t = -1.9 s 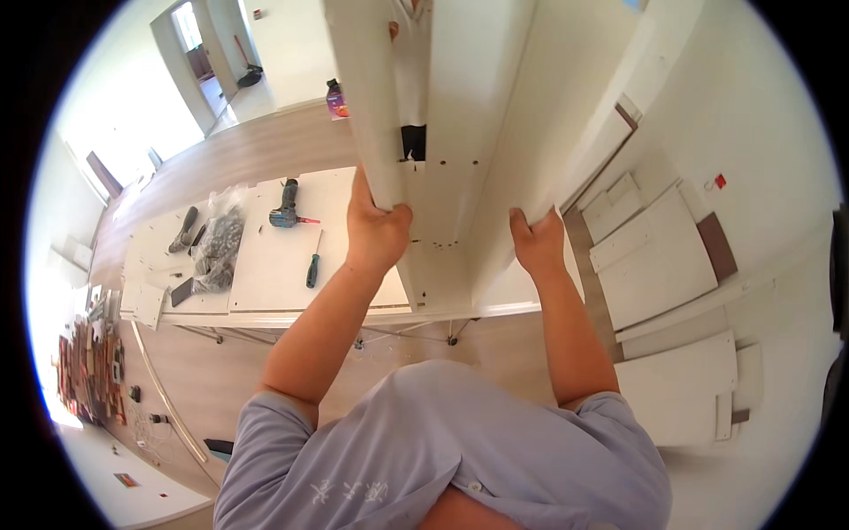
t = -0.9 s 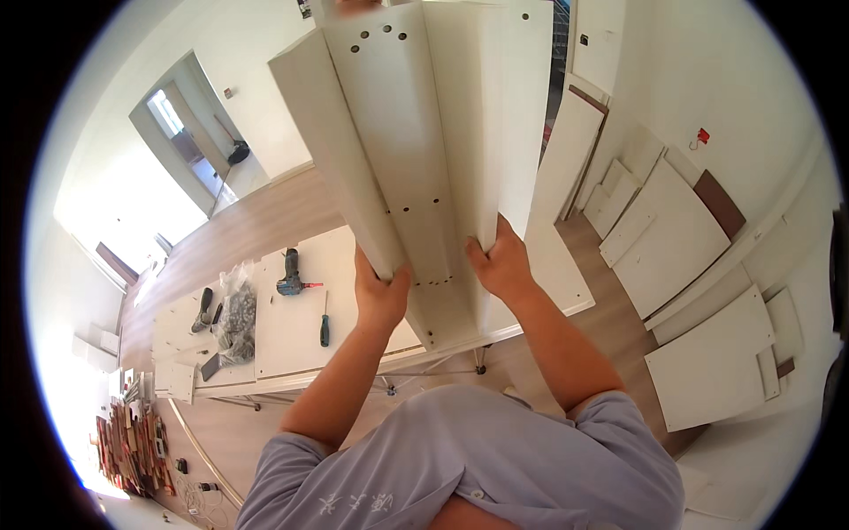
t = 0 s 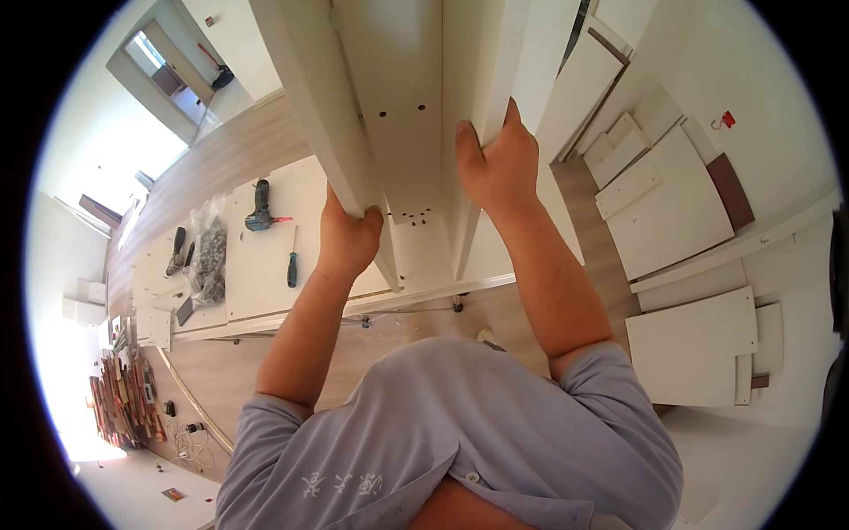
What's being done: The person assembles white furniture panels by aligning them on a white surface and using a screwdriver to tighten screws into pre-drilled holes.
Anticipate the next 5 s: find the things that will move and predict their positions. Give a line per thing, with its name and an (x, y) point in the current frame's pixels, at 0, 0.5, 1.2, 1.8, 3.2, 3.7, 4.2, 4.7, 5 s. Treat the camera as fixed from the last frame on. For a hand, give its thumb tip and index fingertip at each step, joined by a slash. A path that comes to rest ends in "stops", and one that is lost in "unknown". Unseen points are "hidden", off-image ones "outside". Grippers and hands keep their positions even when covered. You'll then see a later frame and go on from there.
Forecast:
white cabinet panel assembly: (402, 111) (412, 103) (413, 104) (411, 111) (396, 136) (399, 140) (453, 104) (398, 139) (396, 140)
left hand: (371, 207)/(364, 177) (381, 193)/(370, 151) (394, 193)/(389, 161) (393, 203)/(382, 174) (378, 241)/(380, 228) (381, 248)/(378, 229) (391, 255)/(361, 205) (385, 259)/(374, 216) (381, 256)/(377, 225)
right hand: (466, 129)/(489, 83) (490, 123)/(510, 83) (496, 129)/(522, 86) (491, 143)/(515, 99) (456, 201)/(483, 136) (455, 203)/(479, 141) (478, 210)/(484, 198) (456, 201)/(474, 164) (448, 200)/(471, 148)

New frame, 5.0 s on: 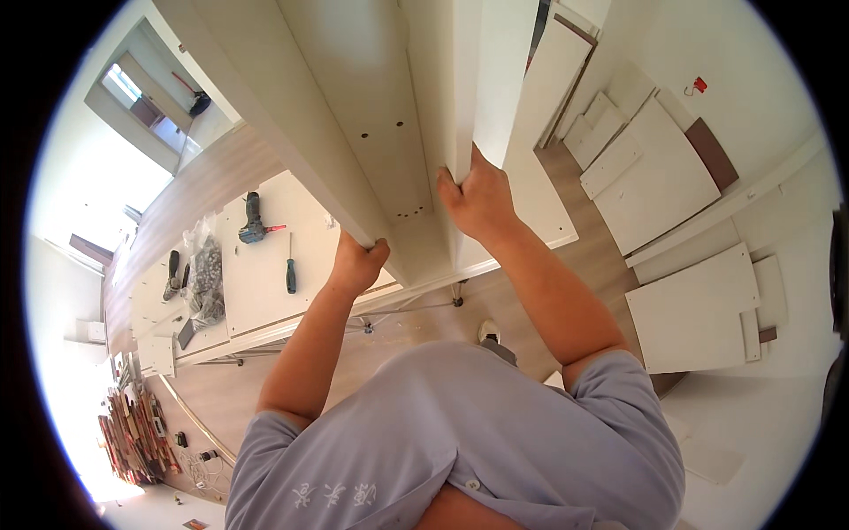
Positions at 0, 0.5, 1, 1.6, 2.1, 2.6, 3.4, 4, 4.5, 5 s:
white cabinet panel assembly: (383, 130) (383, 125) (389, 94) (388, 100) (381, 127) stops
green-handled screwdriver: (291, 270) (291, 270) (291, 270) (291, 270) (291, 270) (290, 269) (334, 274) (396, 321) (400, 330) (403, 338)
left hand: (380, 243)/(373, 214) (379, 243)/(376, 218) (395, 263)/(378, 248) (413, 290)/(407, 282) (357, 315)/(359, 309) (304, 285)/(295, 280) (337, 304)/(340, 284) (210, 317)/(209, 319) (222, 309)/(217, 302) (211, 304)/(210, 302)
right hand: (442, 175)/(458, 124) (442, 221)/(455, 175) (449, 259)/(454, 216) (513, 307)/(513, 303) (493, 343)/(494, 338) (473, 375)/(475, 372) (346, 284)/(351, 285) (406, 339)/(413, 330) (408, 347)/(416, 340) (412, 354)/(422, 349)

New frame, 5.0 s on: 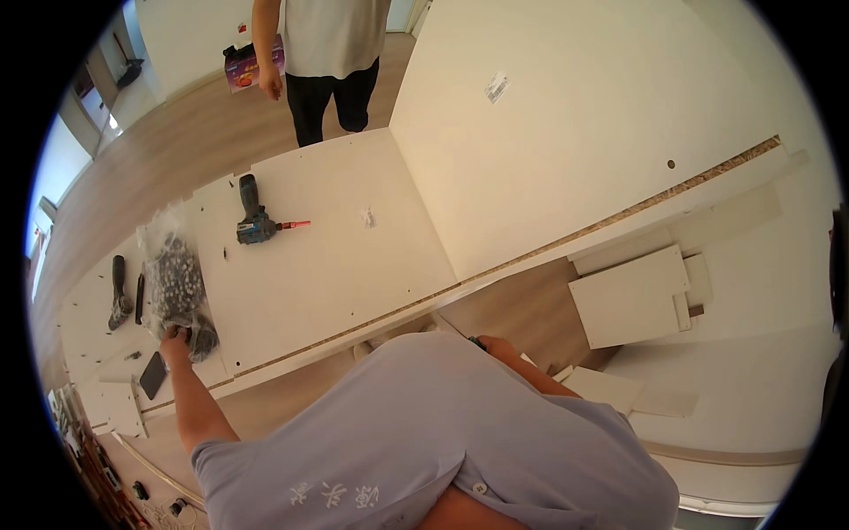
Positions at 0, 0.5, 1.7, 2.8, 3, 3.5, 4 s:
green-handled screwdriver: (471, 339) (482, 338) (540, 322) (549, 315) (551, 315) (567, 282) (553, 216)
handful of small metal cam lock fasteners: hidden (175, 324) (469, 318) (480, 322) (491, 315) (503, 294) (494, 251)
left hand: (179, 328)/(176, 324) (166, 313)/(170, 313) (470, 317)/(471, 314) (489, 323)/(485, 316) (500, 322)/(496, 314) (510, 295)/(504, 305) (511, 266)/(492, 253)
right hand: (473, 353)/(476, 348) (481, 351)/(485, 345) (533, 336)/(524, 322) (544, 326)/(538, 311) (546, 331)/(542, 311) (557, 306)/(553, 285) (538, 242)/(545, 219)

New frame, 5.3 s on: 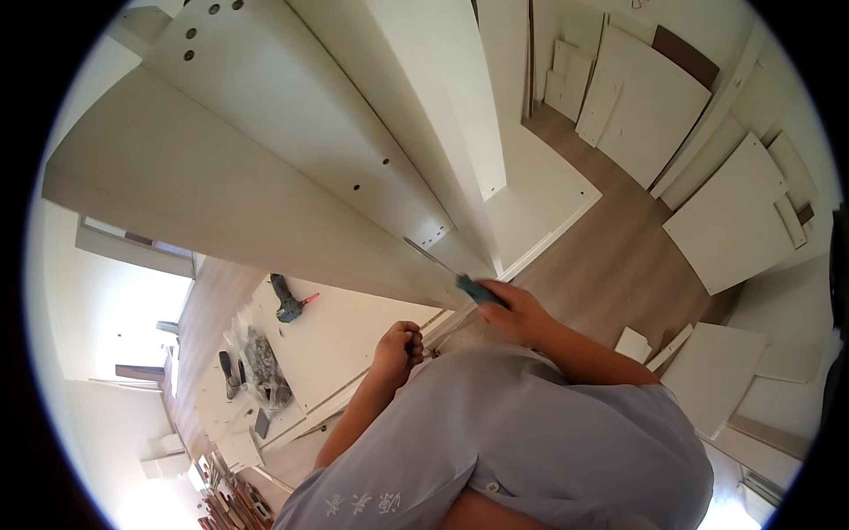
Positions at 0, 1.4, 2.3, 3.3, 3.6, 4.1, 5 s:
green-handled screwdriver: (468, 285) (509, 283) (420, 204) (419, 221) (519, 340) (559, 329) (521, 324)
handful of small metal cam lock fasteners: (411, 344) (446, 316) (366, 358) (410, 350) (430, 333) (480, 322) (425, 331)
left hand: (411, 325)/(419, 328) (447, 312)/(452, 308) (367, 350)/(372, 343) (411, 338)/(423, 336) (425, 327)/(436, 320) (480, 321)/(487, 312) (414, 337)/(438, 309)
right hand: (482, 308)/(475, 290) (527, 314)/(520, 282) (440, 243)/(431, 213) (422, 262)/(422, 238) (535, 359)/(520, 329) (576, 349)/(562, 323) (549, 347)/(541, 312)

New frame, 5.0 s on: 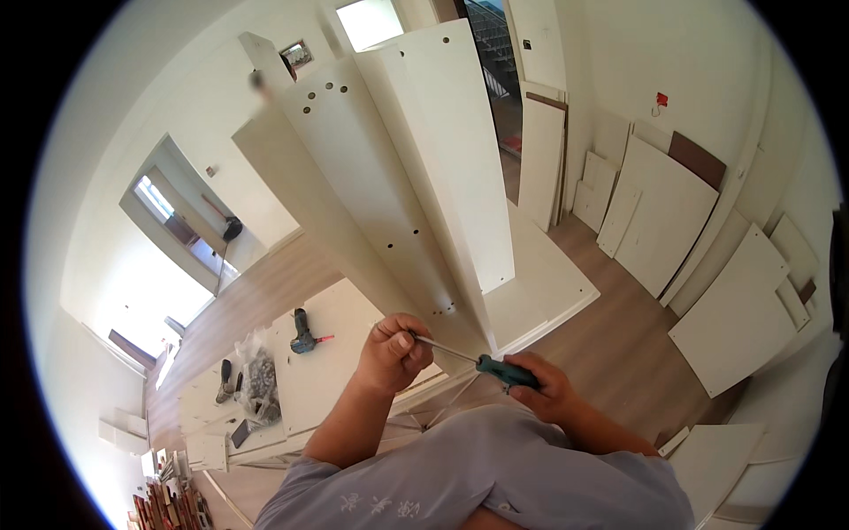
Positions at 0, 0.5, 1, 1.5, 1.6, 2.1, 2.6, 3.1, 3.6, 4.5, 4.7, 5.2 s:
green-handled screwdriver: (491, 366) (384, 190) (325, 128) (327, 124) (326, 123) (460, 312) (481, 380) (478, 364) (383, 159) (360, 117) (373, 132) (373, 121)
handful of small metal cam lock fasteners: (411, 337) (367, 371) (326, 395) (348, 392) (352, 393) (378, 364) (414, 359) (402, 325) (349, 378) (349, 381) stops
left hand: (402, 336)/(424, 326) (364, 359)/(372, 359) (324, 382)/(328, 384) (346, 381)/(351, 381) (354, 380)/(356, 383) (373, 346)/(380, 349) (404, 347)/(416, 351) (389, 327)/(410, 319) (348, 363)/(352, 366) (349, 370)/(352, 368) (345, 369)/(349, 369) (342, 371)/(346, 371)
right hand: (512, 389)/(509, 358) (397, 232)/(408, 194) (355, 168)/(339, 140) (339, 137)/(361, 136) (338, 135)/(362, 135) (487, 340)/(481, 313) (511, 392)/(502, 373) (497, 380)/(489, 359) (392, 200)/(408, 169) (377, 152)/(385, 123) (382, 172)/(392, 142) (397, 162)/(398, 134)

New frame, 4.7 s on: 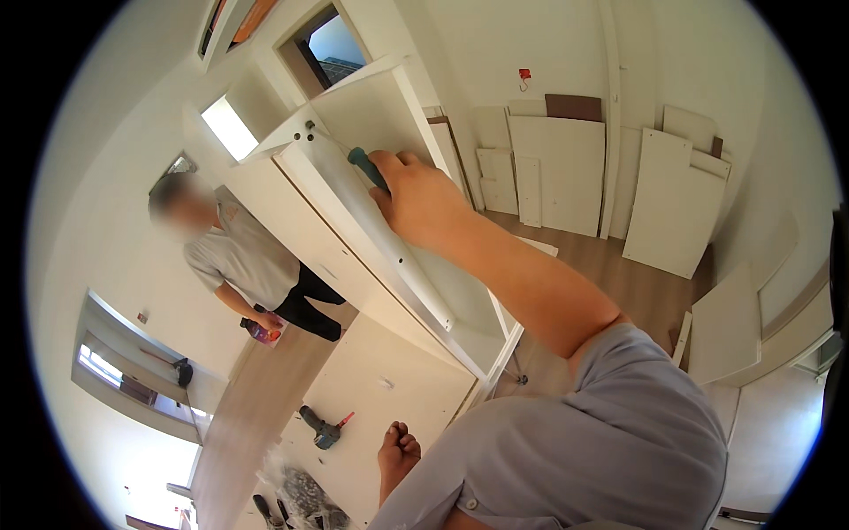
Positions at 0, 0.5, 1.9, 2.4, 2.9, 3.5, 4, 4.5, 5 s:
green-handled screwdriver: (362, 160) (364, 148) (507, 377) (527, 361) (530, 341) (526, 361) (473, 353) (490, 355) (517, 391)
handful of small metal cam lock fasteners: (399, 437) (398, 442) (419, 409) (455, 383) (475, 366) (475, 380) (425, 462) (429, 457) (455, 405)
left hand: (391, 428)/(396, 426) (389, 433)/(393, 431) (416, 405)/(422, 398) (445, 378)/(454, 374) (467, 360)/(477, 360) (480, 381)/(478, 375) (422, 457)/(425, 452) (427, 452)/(430, 449) (457, 406)/(455, 400)
right hand: (383, 192)/(382, 164) (400, 175)/(388, 154) (529, 378)/(512, 360) (547, 367)/(529, 355) (555, 346)/(539, 332) (538, 374)/(533, 355) (483, 364)/(480, 351) (499, 366)/(496, 353) (536, 396)/(525, 382)

